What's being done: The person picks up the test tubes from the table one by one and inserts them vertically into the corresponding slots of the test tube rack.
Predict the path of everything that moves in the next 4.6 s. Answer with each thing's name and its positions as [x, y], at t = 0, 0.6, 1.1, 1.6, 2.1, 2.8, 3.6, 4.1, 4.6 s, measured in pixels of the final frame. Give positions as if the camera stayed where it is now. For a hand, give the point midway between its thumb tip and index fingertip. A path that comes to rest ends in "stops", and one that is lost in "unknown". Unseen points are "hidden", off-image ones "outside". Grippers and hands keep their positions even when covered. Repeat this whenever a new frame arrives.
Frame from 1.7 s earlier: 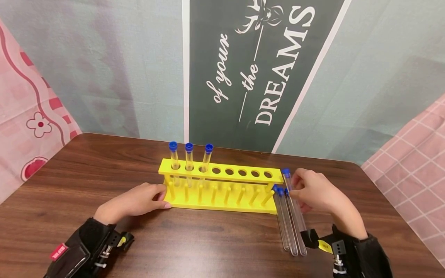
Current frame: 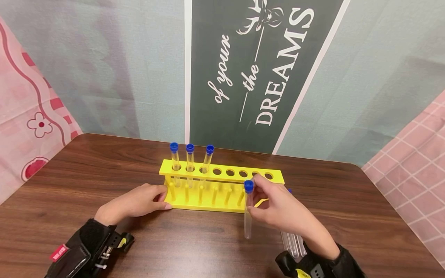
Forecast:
clear test tube with blue cap: [248, 211] [244, 206] [242, 206] [242, 208] [241, 208] [238, 204] [231, 196] [227, 187] [228, 181]
right hand: [253, 205] [251, 205] [249, 204] [248, 208] [246, 207] [241, 205] [235, 198] [233, 190] [233, 181]

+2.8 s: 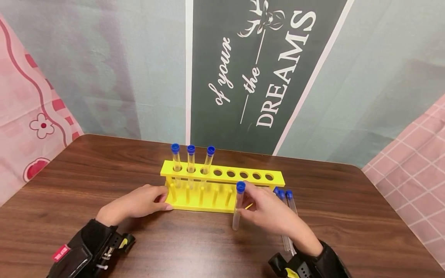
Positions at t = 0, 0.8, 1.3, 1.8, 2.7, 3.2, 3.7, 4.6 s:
clear test tube with blue cap: [238, 207] [231, 199] [228, 190] [228, 184] [227, 168] [228, 160] [227, 152] [225, 151]
right hand: [241, 208] [235, 201] [233, 193] [233, 185] [232, 167] [232, 160] [233, 154] [230, 153]

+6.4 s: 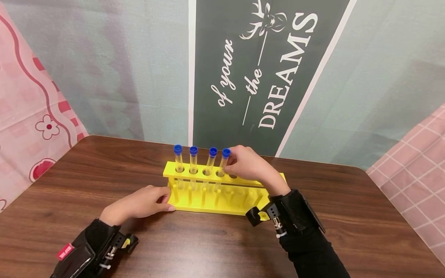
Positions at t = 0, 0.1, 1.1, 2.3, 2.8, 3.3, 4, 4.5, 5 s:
right hand: [230, 171] [230, 171] [235, 174] [256, 188] [267, 191] [280, 189] [299, 192] [302, 198] [302, 203]

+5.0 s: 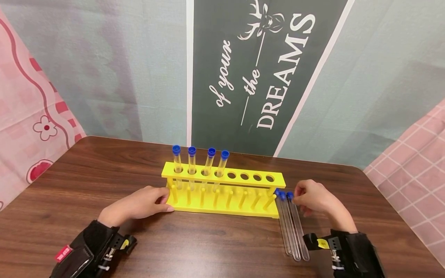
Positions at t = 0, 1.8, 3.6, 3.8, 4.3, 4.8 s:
right hand: [301, 203] [299, 213] [300, 212] [301, 209] [302, 205] [299, 203]

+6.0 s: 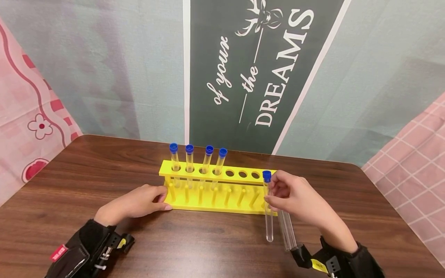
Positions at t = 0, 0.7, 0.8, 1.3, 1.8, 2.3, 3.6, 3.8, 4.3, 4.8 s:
clear test tube with blue cap: [268, 208] [259, 205] [257, 204] [254, 206] [254, 206] [254, 205] [254, 203] stops
right hand: [272, 199] [264, 199] [263, 200] [262, 203] [260, 205] stops

